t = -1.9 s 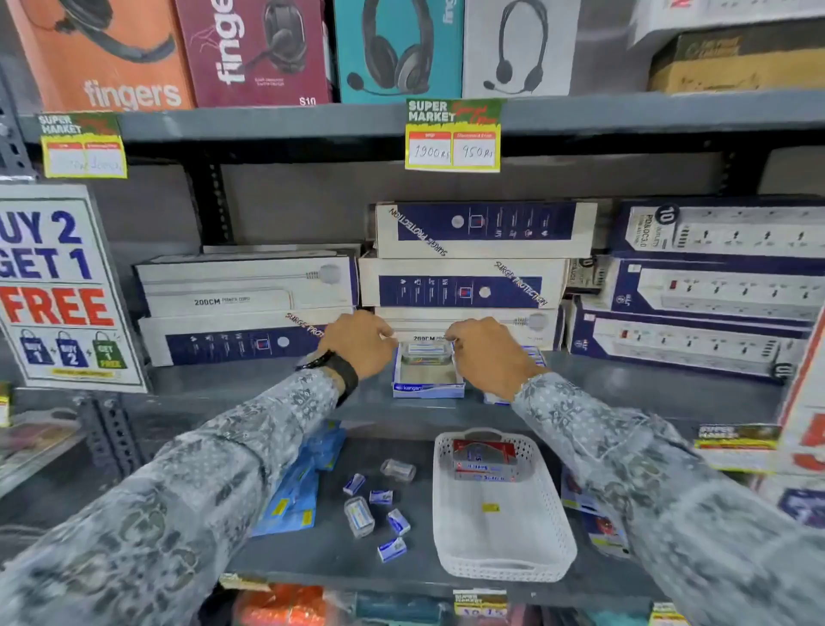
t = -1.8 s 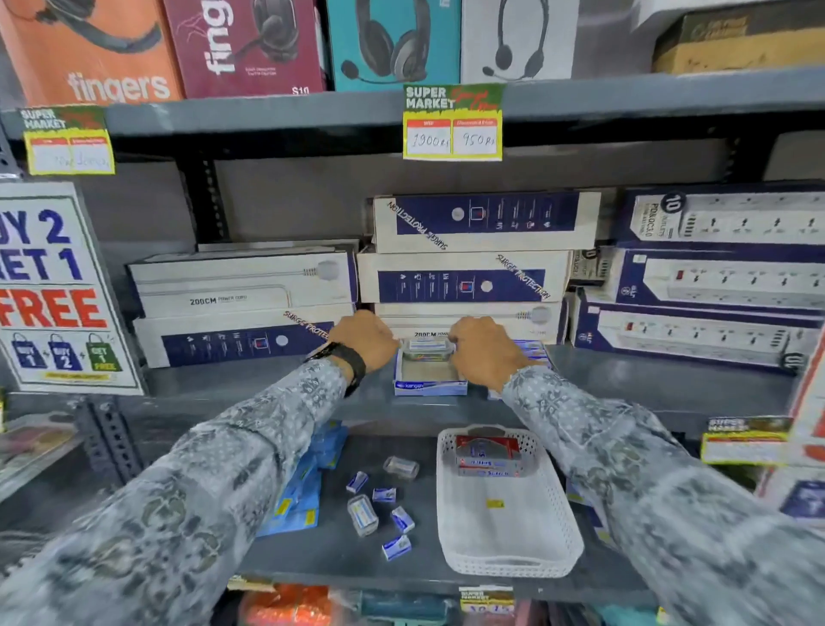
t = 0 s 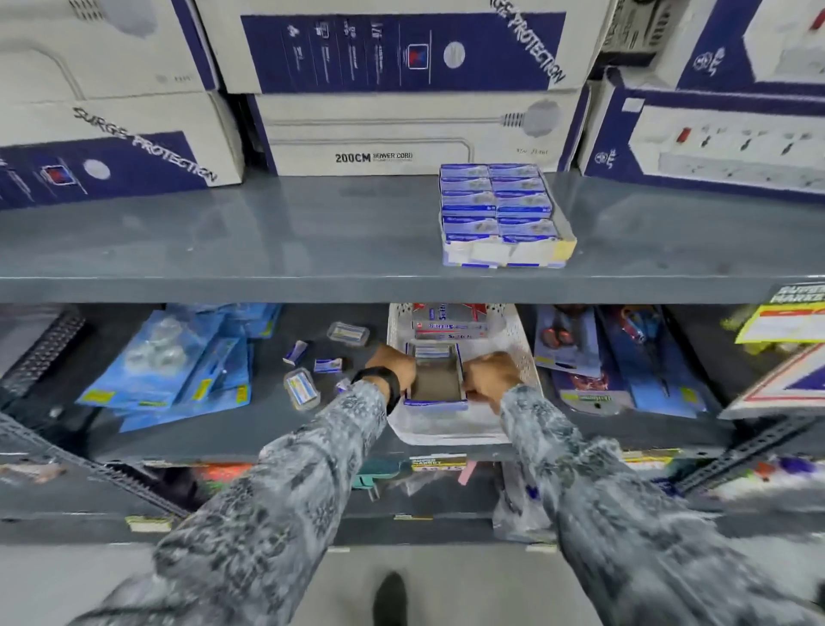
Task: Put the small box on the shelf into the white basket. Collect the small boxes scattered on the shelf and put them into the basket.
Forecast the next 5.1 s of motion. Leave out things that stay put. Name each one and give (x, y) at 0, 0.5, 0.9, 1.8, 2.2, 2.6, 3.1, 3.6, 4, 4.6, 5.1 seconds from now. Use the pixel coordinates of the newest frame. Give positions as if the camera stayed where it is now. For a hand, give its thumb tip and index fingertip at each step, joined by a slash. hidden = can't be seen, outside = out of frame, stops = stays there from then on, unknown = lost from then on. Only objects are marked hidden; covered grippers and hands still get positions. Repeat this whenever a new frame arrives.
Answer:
carton of blue staple boxes: (500, 214) (500, 214) (500, 214) (502, 219) (511, 391) (496, 415) (490, 375) (490, 386) (485, 379) stops
small clear plastic case: (302, 388) (302, 388) (302, 388) (302, 388) (302, 388) (302, 388) (302, 388) (302, 388) (298, 386) (292, 383) (384, 353)
left hand: (399, 361)/(400, 364) (403, 375)/(412, 359) (444, 249)/(446, 201) (478, 212)/(458, 228) (486, 404)/(490, 392) (478, 416)/(459, 430) (469, 376)/(460, 391) (464, 381)/(458, 383) (301, 401)/(293, 379) (278, 420)/(262, 400) (308, 405)/(297, 381)
right hand: (465, 375)/(463, 374) (488, 391)/(479, 362) (554, 270)/(554, 223) (538, 211)/(558, 243) (565, 392)/(576, 408) (528, 415)/(535, 424) (535, 350)/(541, 346) (520, 385)/(515, 370) (448, 397)/(431, 375) (284, 404)/(300, 389) (389, 373)/(390, 355)

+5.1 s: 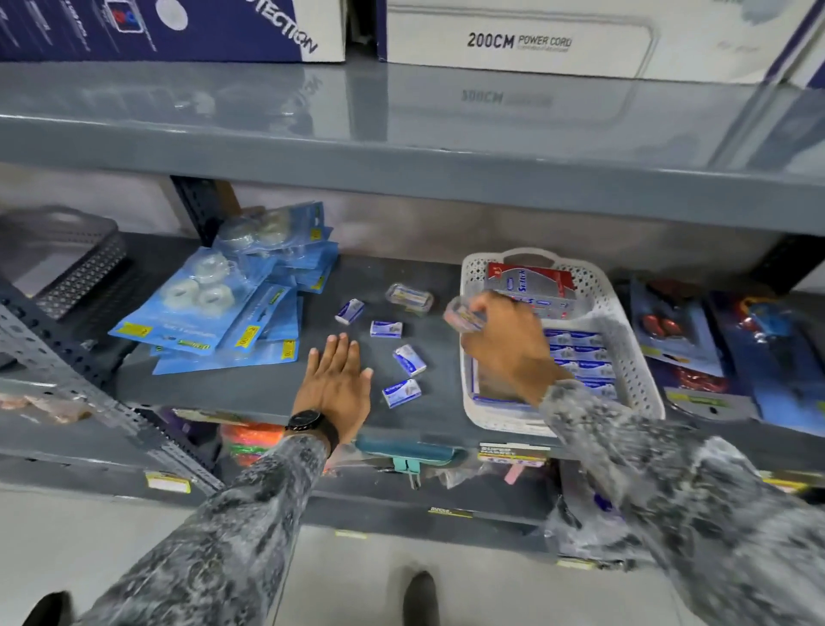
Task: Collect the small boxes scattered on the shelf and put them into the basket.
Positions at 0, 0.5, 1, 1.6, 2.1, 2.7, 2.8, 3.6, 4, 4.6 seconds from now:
small clear plastic case: (463, 316) (500, 362) hidden hidden (505, 360) stops
small clear plastic case: (410, 298) (410, 298) (398, 296) (410, 282) (498, 382) (504, 384) stops
small blue staple box: (409, 359) (409, 359) (409, 359) (409, 359) (409, 359) (409, 359) (395, 360) (569, 370) hidden hidden
right hand: (472, 339)/(472, 318) (521, 380)/(502, 356) (416, 313)/(397, 297) (429, 301)/(418, 291) (520, 395)/(506, 389) (418, 346)/(410, 339) (402, 355)/(403, 341) (588, 382)/(571, 375) (573, 382)/(564, 380) (404, 391)/(389, 383)

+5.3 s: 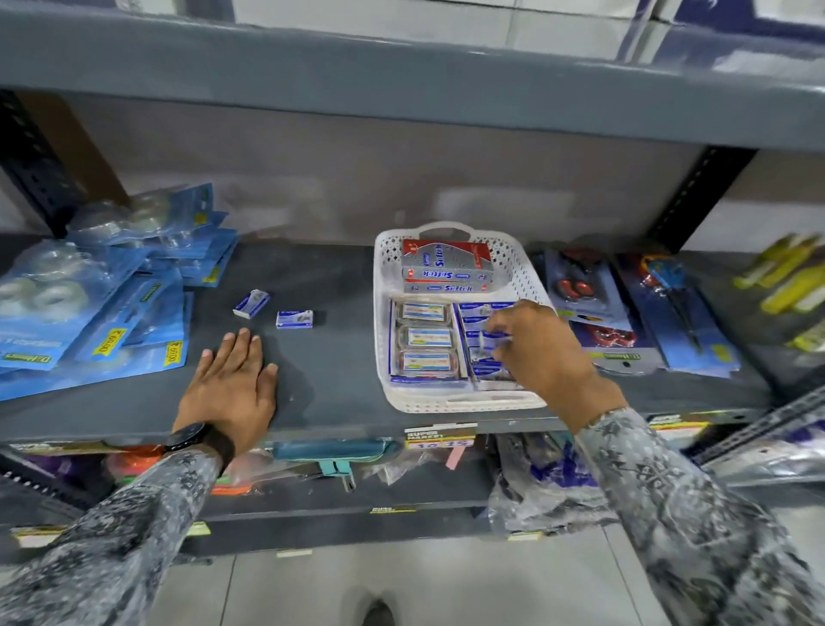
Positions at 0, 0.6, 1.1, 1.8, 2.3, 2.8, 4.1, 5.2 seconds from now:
small blue staple box: (494, 339) (514, 343) hidden hidden hidden hidden hidden hidden
small blue staple box: (294, 319) (294, 319) (292, 318) (330, 319) (506, 366) hidden hidden hidden
small blue staple box: (251, 303) (251, 303) (251, 303) (251, 303) (251, 303) (251, 303) (318, 291) (526, 357)
left hand: (267, 364)/(251, 336) (266, 364)/(250, 337) (265, 364)/(250, 337) (269, 366)/(253, 340) (267, 366)/(250, 339) (266, 366)/(250, 338) (284, 361)/(267, 332) (366, 358)/(351, 329)
right hand: (513, 347)/(492, 332) (525, 343)/(512, 332) (310, 319)/(282, 304) (366, 327)/(340, 319) (523, 353)/(514, 357) (501, 363)/(500, 363) (334, 300)/(317, 286) (555, 354)/(542, 355)

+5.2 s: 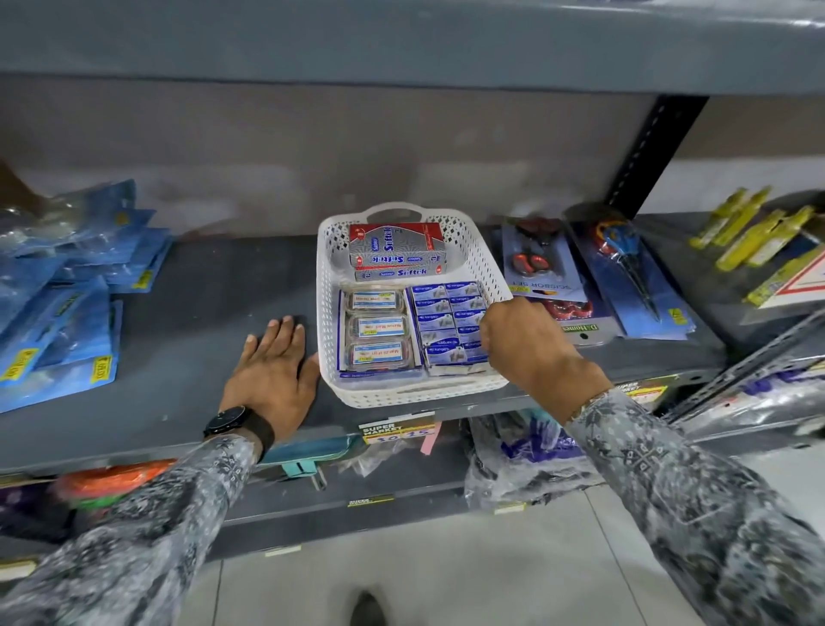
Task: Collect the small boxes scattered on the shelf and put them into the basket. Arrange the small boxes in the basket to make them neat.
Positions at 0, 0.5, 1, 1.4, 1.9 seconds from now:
left hand: (311, 355)/(298, 325) (300, 299)/(294, 272) (397, 369)/(393, 347) (389, 329)/(396, 324) (403, 311)/(388, 285)
right hand: (507, 334)/(495, 335) (490, 335)/(464, 324) (454, 352)/(447, 324) (455, 333)/(448, 323) (435, 319)/(442, 278)

